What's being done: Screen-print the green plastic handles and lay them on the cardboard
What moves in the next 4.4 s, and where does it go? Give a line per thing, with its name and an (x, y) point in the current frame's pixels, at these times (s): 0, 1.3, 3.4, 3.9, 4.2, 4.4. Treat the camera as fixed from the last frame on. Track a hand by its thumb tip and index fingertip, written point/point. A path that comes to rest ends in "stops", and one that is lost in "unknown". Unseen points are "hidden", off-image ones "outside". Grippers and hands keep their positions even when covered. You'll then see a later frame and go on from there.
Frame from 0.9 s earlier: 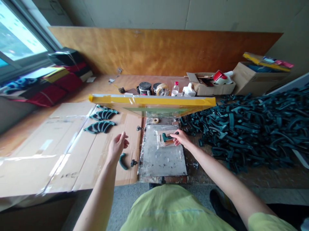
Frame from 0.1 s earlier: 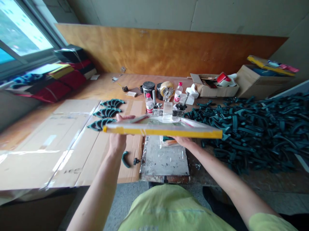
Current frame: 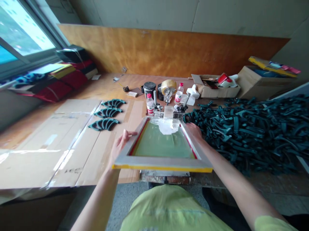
screen-printing frame with yellow edge: (163, 144) (162, 150) (159, 106) (159, 106) (161, 122) hidden
small squeegee: (168, 113) (169, 128) hidden hidden (175, 113) (175, 113)
green plastic handle: hidden hidden (176, 135) (168, 138) (168, 137) hidden
left hand: (128, 131)/(136, 133) (142, 149)/(140, 144) unknown

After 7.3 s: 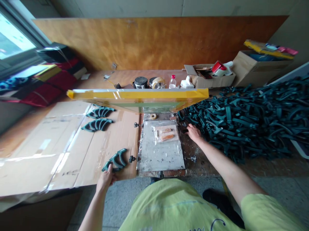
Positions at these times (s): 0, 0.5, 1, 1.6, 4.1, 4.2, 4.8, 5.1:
screen-printing frame with yellow edge: (144, 100) (144, 100) (152, 141) (157, 145) (164, 98) (164, 98) (156, 100) (157, 137)
small squeegee: hidden hidden (160, 109) (158, 132) hidden hidden hidden (159, 108)
green plastic handle: (110, 166) (99, 172) stops
green plastic handle: (187, 129) (164, 133) hidden hidden hidden (103, 170) hidden hidden
green plastic handle: hidden hidden hidden hidden hidden (197, 119) (161, 133) hidden
left hand: (114, 164)/(114, 176) (106, 120)/(113, 120) (114, 134)/(126, 133) (134, 149)/(134, 144) unknown
right hand: (186, 133)/(186, 131) (168, 134)/(164, 131) unknown

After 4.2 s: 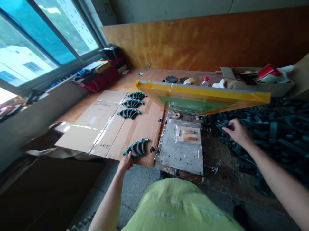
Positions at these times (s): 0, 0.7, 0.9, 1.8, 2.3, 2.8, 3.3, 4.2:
screen-printing frame with yellow edge: (193, 98) (186, 100) (179, 136) (177, 144) (177, 144) (186, 100) (199, 100) (199, 100)
small squeegee: hidden hidden (191, 108) (187, 128) (189, 114) hidden hidden hidden
green plastic handle: (228, 127) (184, 134) hidden hidden hidden (186, 133) (156, 147) (124, 156)
left hand: (132, 151)/(133, 161) (144, 94)/(154, 102) (147, 120)/(153, 123) (157, 141)/(156, 138) (156, 140)/(154, 135) (147, 94)/(156, 100) (158, 143)/(161, 146) (126, 153)/(129, 164)
right hand: (221, 127)/(227, 127) (184, 137)/(181, 135) unknown

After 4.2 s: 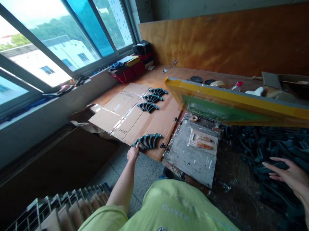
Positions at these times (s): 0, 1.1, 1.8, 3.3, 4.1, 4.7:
screen-printing frame with yellow edge: (227, 107) (227, 107) (227, 107) (192, 139) (188, 148) (188, 148)
small squeegee: hidden hidden hidden (213, 113) (207, 139) (208, 118)
green plastic handle: (156, 140) (158, 140) (155, 136) (150, 119) stops
green plastic handle: (151, 141) (154, 139) (150, 133) (146, 118) stops
green plastic handle: (146, 141) (149, 139) (145, 131) (143, 117) stops
green plastic handle: (142, 142) (144, 140) (142, 133) (139, 117) stops
green plastic handle: (137, 144) (139, 143) (136, 134) (136, 117) stops
green plastic handle: hidden (237, 154) (217, 142) hidden hidden hidden
left hand: (139, 142)/(140, 152) (157, 144)/(155, 145) (154, 140)/(149, 137) (167, 116)/(173, 119) (171, 137)/(171, 133) (171, 133)/(170, 128)
right hand: (261, 164)/(270, 160) (235, 154)/(240, 151) (223, 148)/(228, 146) (222, 138)/(220, 132) (206, 141)/(203, 143) (209, 121)/(210, 108)

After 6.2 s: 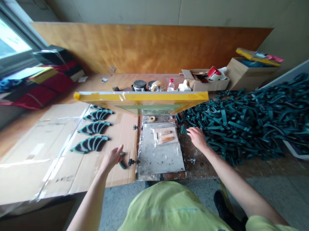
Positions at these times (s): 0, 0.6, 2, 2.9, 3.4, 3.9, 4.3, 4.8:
screen-printing frame with yellow edge: (146, 103) (153, 140) (152, 149) (143, 103) (143, 103) (143, 103) (147, 130) (151, 149)
small squeegee: hidden (160, 110) (157, 116) hidden hidden hidden (150, 113) (150, 113)
green plastic handle: (186, 130) hidden hidden (125, 157) (115, 164) (109, 167) stops
green plastic handle: hidden hidden hidden hidden (197, 132) (160, 135) hidden hidden
left hand: (124, 139)/(124, 146) (113, 131)/(125, 131) (128, 147)/(130, 142) (129, 156)/(135, 163) (120, 165)/(115, 173) (115, 115)/(121, 117) (111, 123)/(124, 122) (133, 149)/(130, 142)
right hand: (188, 133)/(185, 131) (177, 125)/(176, 125) (160, 117)/(156, 106) (169, 144)/(164, 142) (196, 131)/(193, 129) (159, 133)/(156, 130) (165, 142)/(163, 140) (168, 117)/(167, 109)

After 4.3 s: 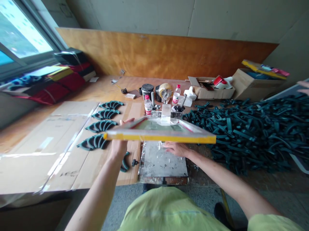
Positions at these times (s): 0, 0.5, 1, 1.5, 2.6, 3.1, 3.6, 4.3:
screen-printing frame with yellow edge: (161, 130) (158, 151) (159, 150) (159, 150) (162, 104) (162, 104) (162, 104) (159, 139)
small squeegee: (166, 112) (166, 112) (162, 132) (165, 139) hidden hidden hidden (167, 114)
green plastic handle: hidden hidden hidden hidden (148, 151) (113, 166) (116, 170) hidden
green plastic handle: hidden hidden hidden hidden (203, 141) (200, 139) (169, 139) hidden
left hand: (124, 121)/(134, 123) (139, 149)/(136, 143) (140, 151)/(138, 145) (140, 151)/(138, 145) (148, 150)/(153, 153) (115, 167)/(117, 175) unknown
right hand: (170, 145)/(167, 143) (175, 121)/(174, 113) (170, 134)/(168, 135) (169, 140)/(167, 141) (158, 153)/(155, 151) (202, 140)/(199, 139) (170, 140)/(167, 139) (185, 123)/(182, 121)

